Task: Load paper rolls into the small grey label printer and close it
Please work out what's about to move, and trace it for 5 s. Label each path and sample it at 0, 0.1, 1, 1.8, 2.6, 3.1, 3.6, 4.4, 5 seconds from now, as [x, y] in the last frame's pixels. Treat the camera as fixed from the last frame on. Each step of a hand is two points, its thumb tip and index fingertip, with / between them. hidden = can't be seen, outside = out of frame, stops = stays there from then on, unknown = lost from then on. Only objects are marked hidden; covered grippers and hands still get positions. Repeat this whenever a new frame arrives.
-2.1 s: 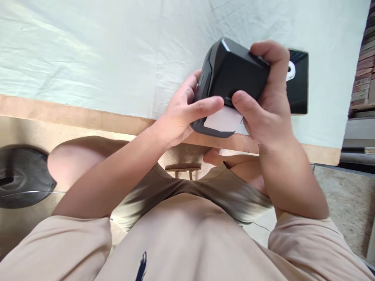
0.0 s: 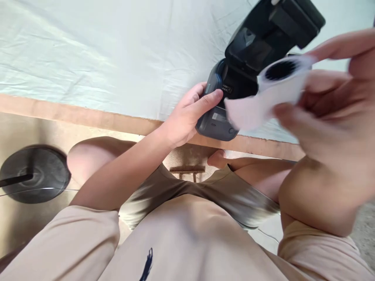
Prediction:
small grey label printer: [226, 98] [224, 91] [221, 89] [223, 90] [227, 100] [224, 94] [229, 96] [228, 101] [224, 102]
thin paper roll with wide black core: [304, 75] [320, 70] [256, 109] stops
white paper roll with narrow core: hidden hidden [278, 81] hidden [249, 82] [232, 91] [230, 103] [219, 128] [209, 127]
left hand: [220, 89]/[222, 93] [213, 80]/[214, 92] [206, 75]/[212, 89] [211, 78]/[215, 92] [223, 95]/[220, 91] [216, 77]/[220, 88] [230, 111]/[220, 89] [226, 96]/[227, 87] [195, 79]/[213, 90]

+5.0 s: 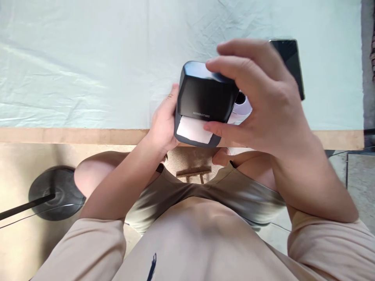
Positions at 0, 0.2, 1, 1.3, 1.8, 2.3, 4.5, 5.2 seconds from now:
thin paper roll with wide black core: [241, 104] [241, 104] [241, 104] [241, 104] [241, 104] [268, 59] [203, 129] [209, 100]
white paper roll with narrow core: [194, 130] [211, 105] [316, 45] [284, 62] [261, 71] stops
left hand: [176, 86]/[192, 93] [190, 86]/[208, 91] [188, 79]/[203, 91] [179, 76]/[202, 76] [184, 75]/[207, 81] [186, 79]/[199, 92] [175, 77]/[195, 75] [192, 84]/[206, 90]
right hand: [205, 114]/[198, 72] [256, 58]/[245, 57] [295, 52]/[291, 35] [252, 81]/[269, 58] [236, 102]/[239, 88] [254, 81]/[279, 15] [210, 99]/[207, 67] [258, 72]/[262, 73]

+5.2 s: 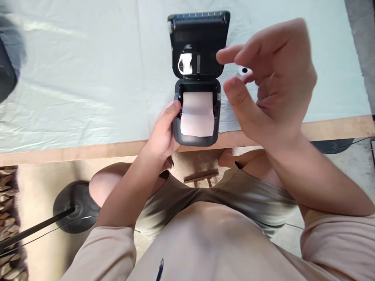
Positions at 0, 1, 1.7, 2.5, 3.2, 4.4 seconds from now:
small grey label printer: [197, 108] [190, 102] [191, 102] [197, 105] [197, 109] [194, 118]
thin paper roll with wide black core: [197, 108] [244, 70] [220, 104] stops
white paper roll with narrow core: [243, 74] hidden [236, 90] [244, 70] [202, 104] [194, 142]
left hand: [180, 96]/[194, 99] [165, 92]/[184, 95] [163, 95]/[184, 86] [177, 93]/[192, 98] [179, 95]/[191, 100] [188, 111]/[192, 100]
right hand: [229, 81]/[231, 82] [236, 83]/[229, 64] [228, 101]/[224, 85] [237, 78]/[249, 49] [206, 98]/[203, 107] [196, 127]/[183, 99]

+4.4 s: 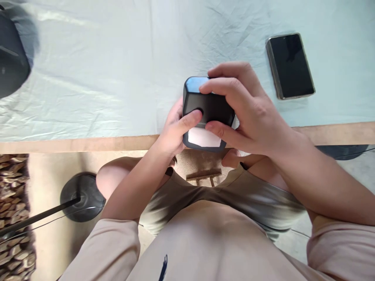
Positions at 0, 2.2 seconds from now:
small grey label printer: [206, 113] [206, 100]
left hand: [202, 105]/[204, 95] [184, 86]/[205, 90]

